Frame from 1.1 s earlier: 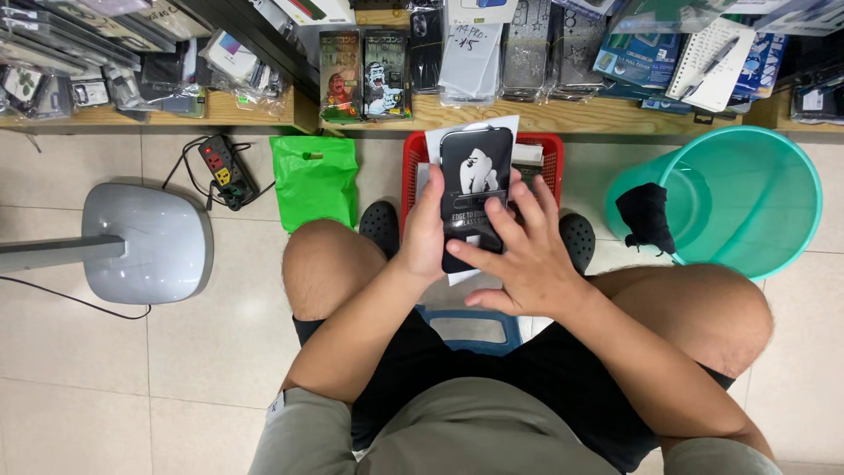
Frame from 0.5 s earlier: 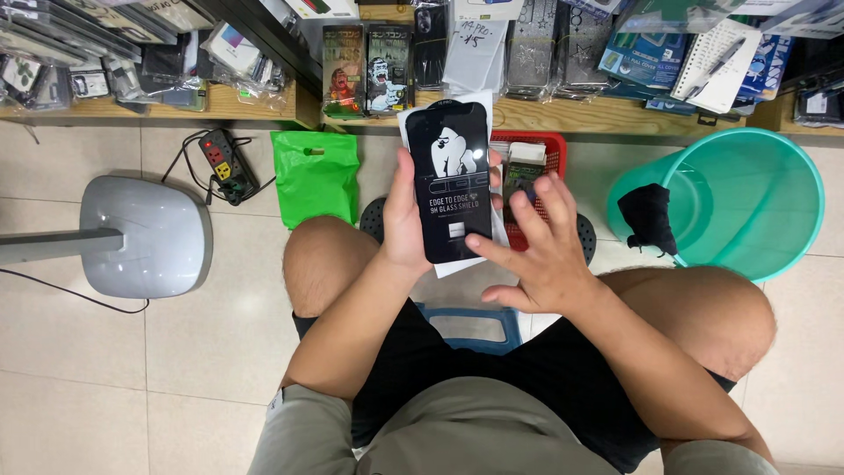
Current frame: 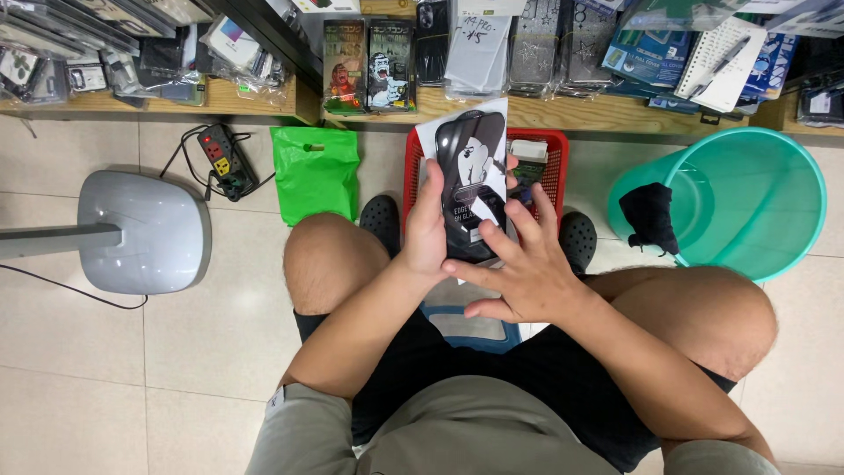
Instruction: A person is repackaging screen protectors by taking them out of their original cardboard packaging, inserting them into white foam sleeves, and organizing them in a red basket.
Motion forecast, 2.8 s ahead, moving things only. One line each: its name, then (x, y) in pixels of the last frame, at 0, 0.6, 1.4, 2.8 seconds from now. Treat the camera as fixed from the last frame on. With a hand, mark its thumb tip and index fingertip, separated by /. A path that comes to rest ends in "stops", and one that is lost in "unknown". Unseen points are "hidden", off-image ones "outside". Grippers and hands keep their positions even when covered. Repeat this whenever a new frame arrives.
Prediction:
stack of black gorilla-print screen protectors with white foam sleeves: (470, 182) (517, 219) (525, 226) (505, 212)
left hand: (426, 155)/(505, 151) (472, 179)/(555, 192) (493, 198)/(537, 179) (484, 180)/(520, 170)
right hand: (462, 316)/(443, 272) (505, 282)/(485, 222) (519, 250)/(525, 171) (480, 286)/(478, 212)

